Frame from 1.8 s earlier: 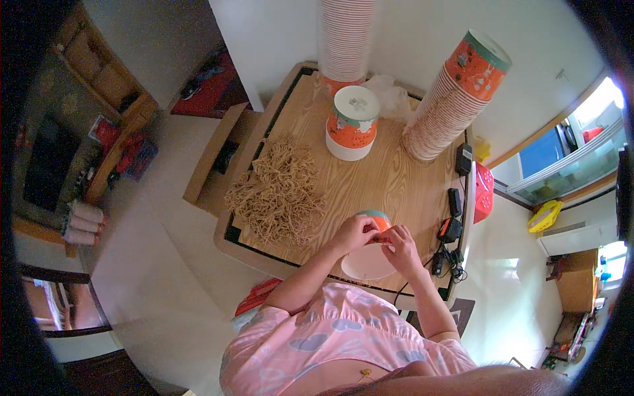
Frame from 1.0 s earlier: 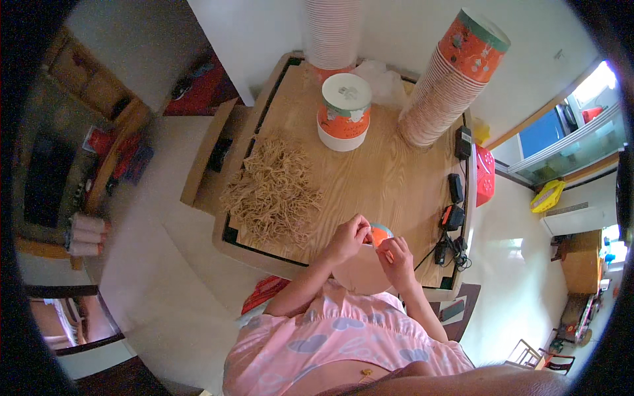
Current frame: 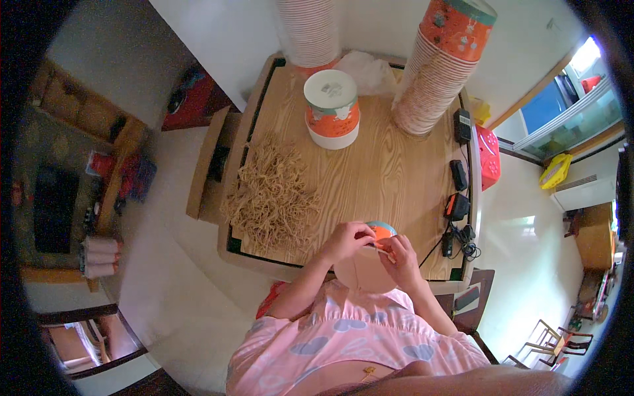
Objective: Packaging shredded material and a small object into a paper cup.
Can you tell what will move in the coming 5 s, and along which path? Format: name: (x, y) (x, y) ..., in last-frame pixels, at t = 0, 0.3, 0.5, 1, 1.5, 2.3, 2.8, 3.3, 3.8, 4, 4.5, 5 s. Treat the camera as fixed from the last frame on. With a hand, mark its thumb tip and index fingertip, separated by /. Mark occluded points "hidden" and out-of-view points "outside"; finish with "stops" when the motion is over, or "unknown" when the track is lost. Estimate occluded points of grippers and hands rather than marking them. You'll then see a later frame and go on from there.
orange and green paper cup: (369, 259) (369, 259) (370, 258) (372, 253) (366, 236) (378, 235) (393, 227) (519, 5) outside (475, 5) (467, 15) (465, 20)
piece of brown twine: (376, 249) (376, 248) (377, 244) (381, 227) hidden hidden hidden hidden hidden hidden hidden hidden
left hand: (371, 238)/(372, 236) (369, 235)/(370, 233) (371, 231)/(371, 229) (362, 221)/(360, 213) (342, 220)/(337, 209) (349, 227)/(345, 219) (370, 224)/(373, 207) (360, 213)/(354, 201) stops
right hand: (383, 252)/(384, 245) (385, 252)/(383, 244) (386, 249)/(385, 242) (402, 239)/(408, 221) (376, 237)/(375, 233) (416, 219)/(407, 221) (426, 210)/(423, 197) unknown

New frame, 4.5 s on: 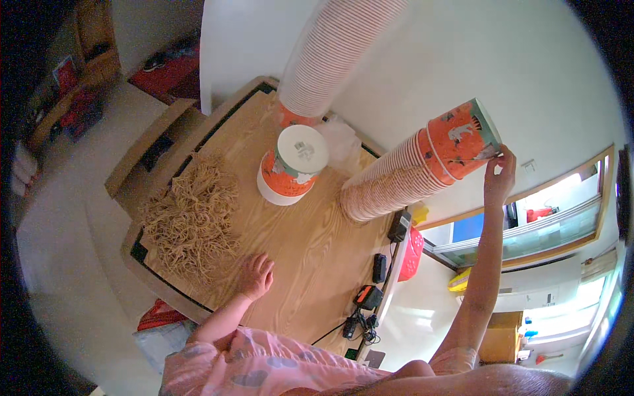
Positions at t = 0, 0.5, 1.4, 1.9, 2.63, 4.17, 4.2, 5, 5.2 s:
orange and green paper cup: (295, 160) (295, 160) (295, 160) (295, 160) (294, 169) (277, 292) (282, 292) (277, 308) (277, 308)
piece of brown twine: hidden hidden hidden hidden hidden hidden hidden (240, 302) (246, 330)
left hand: (271, 275)/(271, 264) (271, 275)/(271, 264) (271, 273)/(271, 261) (257, 176)/(254, 168) (257, 167)/(256, 167) (231, 252)/(231, 248) (228, 244)/(227, 241) (237, 300)/(237, 296) (243, 329)/(243, 328)
right hand: (496, 159)/(501, 146) (492, 161)/(495, 147) (472, 178)/(496, 149) (314, 205)/(315, 198) (317, 187)/(314, 188) (308, 302)/(314, 292) (309, 303)/(315, 294) (266, 327)/(276, 306) (244, 338)/(238, 326)

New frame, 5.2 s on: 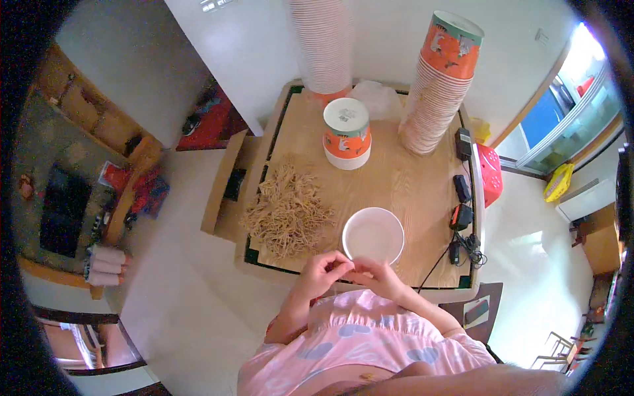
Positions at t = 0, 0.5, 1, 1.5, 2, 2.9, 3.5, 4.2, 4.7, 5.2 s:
piece of brown twine: (353, 266) (325, 247) (355, 249) (382, 250) (375, 255) (367, 244) (381, 242) (394, 241) stops
left hand: (350, 265)/(350, 266) (265, 235)/(272, 237) (379, 277)/(380, 248) (366, 254)/(365, 252) (370, 255)/(369, 254) (362, 245)/(360, 243) (386, 240)/(383, 239) (388, 242)/(385, 241) (388, 242)/(385, 242) (389, 240)/(387, 232)
right hand: (353, 275)/(346, 266) (387, 265)/(381, 266) (373, 264)/(372, 260) (397, 249)/(399, 242) (383, 261)/(383, 256) (401, 237)/(404, 228) (400, 227)/(398, 223) (400, 242)/(398, 240) stops

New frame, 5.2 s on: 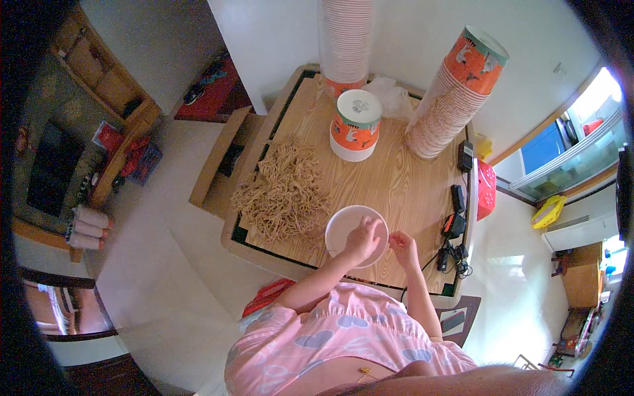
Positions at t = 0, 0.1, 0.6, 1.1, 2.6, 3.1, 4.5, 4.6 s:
orange and green paper cup: (357, 237) (359, 235) (375, 260) (368, 264) (373, 266) stops
right hand: (391, 240)/(389, 240) (392, 238)/(390, 239) (396, 225)/(396, 227) (383, 231)/(388, 228) (383, 238)/(385, 235) (387, 231)/(387, 229) stops

